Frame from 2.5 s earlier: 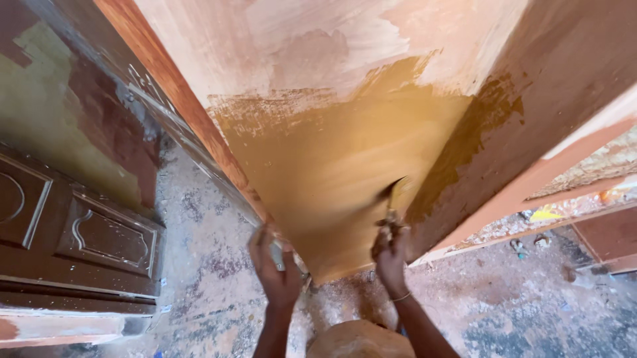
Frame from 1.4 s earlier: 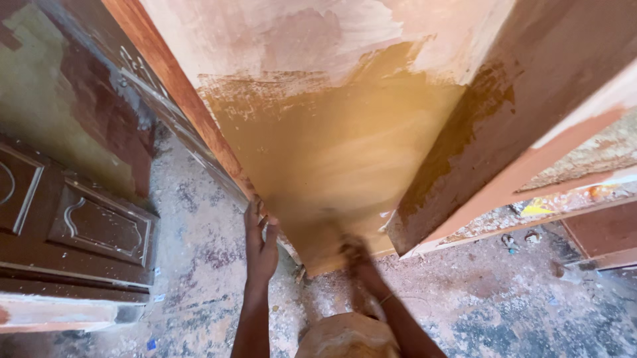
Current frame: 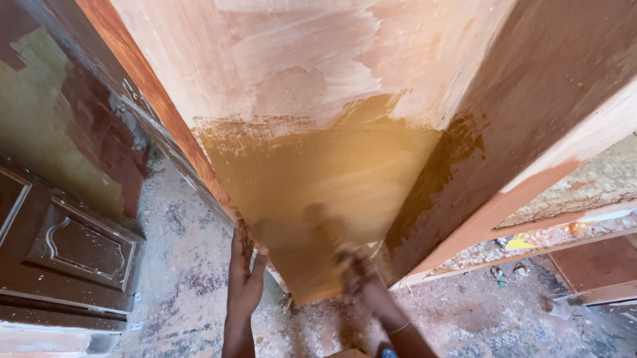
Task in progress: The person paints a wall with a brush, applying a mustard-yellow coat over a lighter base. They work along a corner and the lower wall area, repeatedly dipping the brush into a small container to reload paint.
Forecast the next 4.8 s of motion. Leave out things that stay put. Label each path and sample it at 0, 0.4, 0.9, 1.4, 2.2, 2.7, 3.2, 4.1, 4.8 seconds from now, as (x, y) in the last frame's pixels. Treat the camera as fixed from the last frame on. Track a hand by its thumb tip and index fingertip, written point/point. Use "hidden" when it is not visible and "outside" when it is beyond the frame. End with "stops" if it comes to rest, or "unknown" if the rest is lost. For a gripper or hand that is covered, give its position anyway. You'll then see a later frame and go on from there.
wide flat paintbrush: (334, 239) (413, 222) (371, 233) (413, 205) (428, 192) (426, 206) (374, 249) (372, 267) (356, 251)
left hand: (266, 249)/(239, 220) (273, 249)/(244, 219) (271, 247)/(245, 220) (273, 251)/(246, 223) (272, 254)/(245, 225) (279, 247)/(252, 226) (282, 253)/(252, 228) (279, 256)/(255, 224) (274, 260)/(252, 226)
right hand: (350, 266)/(335, 254) (410, 262)/(418, 236) (392, 262)/(383, 242) (401, 246)/(408, 221) (417, 239)/(427, 212) (428, 251)/(427, 225) (376, 276)/(371, 274) (369, 290)/(372, 275) (369, 269)/(360, 261)

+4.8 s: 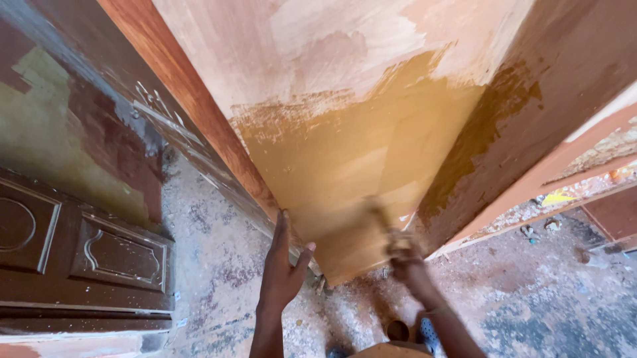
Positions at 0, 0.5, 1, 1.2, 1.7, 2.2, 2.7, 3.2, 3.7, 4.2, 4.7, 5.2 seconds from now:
wide flat paintbrush: (386, 227) (336, 268) (393, 217) (330, 259) (395, 216) (446, 218) (374, 242) (404, 219) (450, 200) (445, 193) (347, 245) (428, 172)
left hand: (311, 243)/(283, 212) (315, 236)/(284, 212) (313, 225)/(283, 209) (304, 223)/(281, 207) (322, 228)/(280, 215) (326, 227)/(280, 207) (316, 229)/(278, 212) (315, 231)/(282, 212) (314, 227)/(279, 211) (310, 230)/(282, 208) (304, 232)/(280, 211) (309, 234)/(278, 216)
right hand: (402, 243)/(391, 236) (349, 288)/(347, 261) (398, 243)/(390, 234) (357, 280)/(348, 263) (393, 253)/(396, 237) (446, 245)/(446, 235) (384, 271)/(383, 248) (409, 243)/(397, 243) (445, 232)/(446, 218) (450, 224)/(447, 205) (389, 274)/(373, 244) (441, 203)/(421, 196)

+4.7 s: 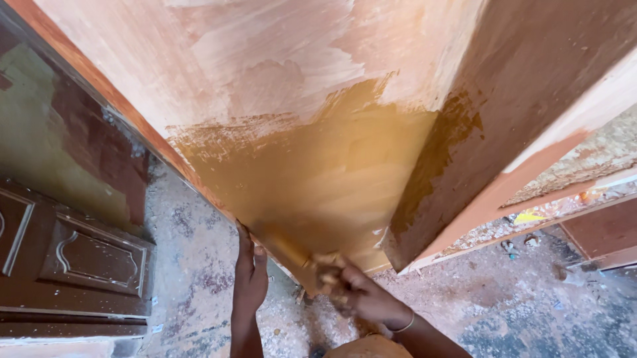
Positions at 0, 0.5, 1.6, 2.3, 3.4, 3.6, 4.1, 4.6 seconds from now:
wide flat paintbrush: (304, 261) (383, 192) (362, 254) (392, 220) (333, 261) (344, 263) (286, 221) (384, 254)
left hand: (261, 246)/(242, 223) (268, 247)/(241, 227) (265, 253)/(243, 227) (266, 254)/(241, 228) (261, 252)/(242, 222) (262, 251)/(241, 222) (240, 248)/(245, 221) (255, 249)/(247, 222)
right hand: (343, 291)/(329, 261) (394, 223)/(375, 215) (366, 281)/(370, 264) (388, 244)/(398, 225) (339, 289)/(341, 273) (340, 278)/(338, 274) (294, 252)/(293, 232) (368, 275)/(376, 264)

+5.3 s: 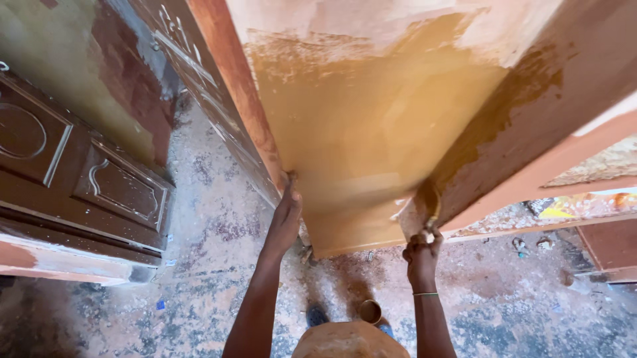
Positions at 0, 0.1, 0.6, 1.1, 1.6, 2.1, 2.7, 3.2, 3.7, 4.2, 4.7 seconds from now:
wide flat paintbrush: (430, 211) (405, 209) (427, 207) (395, 199) (332, 219) (411, 223) (420, 249) (413, 234) (434, 202) (421, 225) (435, 217)
left hand: (297, 194)/(294, 175) (303, 193)/(300, 175) (301, 191)/(288, 175) (303, 193)/(295, 176) (306, 194)/(295, 175) (314, 196)/(296, 174) (369, 241)/(355, 208) (381, 225)/(365, 191) (369, 230)/(355, 195) (368, 238)/(357, 207) (387, 223)/(385, 191)
right hand: (409, 235)/(419, 222) (393, 232)/(397, 220) (411, 225)/(416, 219) (393, 226)/(386, 228) (353, 249)/(349, 227) (411, 254)/(416, 238) (418, 279)/(427, 259) (410, 247)/(420, 236) (425, 200)/(435, 191) (417, 238)/(429, 231) (427, 256)/(434, 245)

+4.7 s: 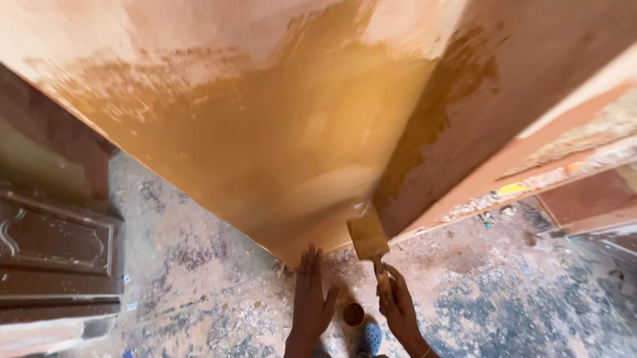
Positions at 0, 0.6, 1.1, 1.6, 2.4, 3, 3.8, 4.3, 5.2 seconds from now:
wide flat paintbrush: (371, 244) (399, 194) (371, 258) (468, 181) (417, 244) (410, 249) (486, 195) (363, 233) (390, 220)
left hand: (334, 285)/(316, 254) (362, 270)/(342, 228) (362, 273)/(342, 233) (376, 269)/(355, 227) (367, 269)/(348, 228) (369, 266)/(352, 225) (365, 269)/(346, 230) (351, 276)/(334, 241) (360, 272)/(342, 237)
right hand: (384, 288)/(383, 270) (393, 256)/(405, 229) (372, 282)/(374, 266) (451, 267)/(470, 223) (421, 295)/(426, 261) (405, 289)/(409, 273) (461, 284)/(488, 236) (363, 268)/(369, 249) (378, 258)/(388, 234)

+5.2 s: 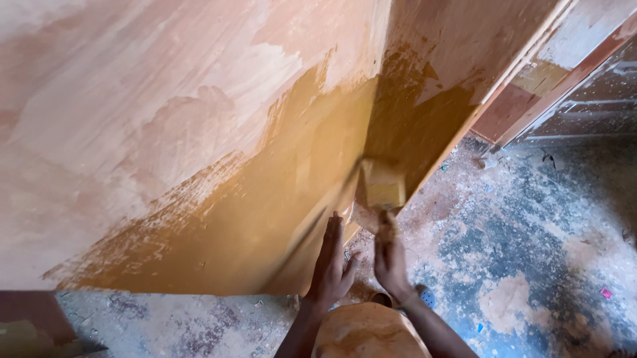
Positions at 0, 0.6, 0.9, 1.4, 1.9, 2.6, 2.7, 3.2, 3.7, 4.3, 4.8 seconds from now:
wide flat paintbrush: (385, 194) (400, 214) (444, 182) (388, 245) (473, 182) (380, 221) (387, 210) (406, 159) (377, 237) (391, 186) (386, 225)
left hand: (360, 253)/(337, 219) (371, 248)/(345, 209) (373, 248)/(345, 205) (354, 264)/(327, 222) (363, 262)/(336, 220) (353, 270)/(329, 227) (354, 269)/(330, 227) (351, 269)/(325, 228) (355, 269)/(329, 228) stops
right hand: (378, 235)/(385, 209) (406, 256)/(409, 231) (429, 257)/(456, 223) (386, 280)/(393, 256) (470, 284)/(476, 225) (384, 256)/(384, 231) (396, 245)/(394, 220) (390, 228)/(404, 192) (377, 261)/(377, 242) (391, 242)/(392, 213) (386, 254)/(385, 239)

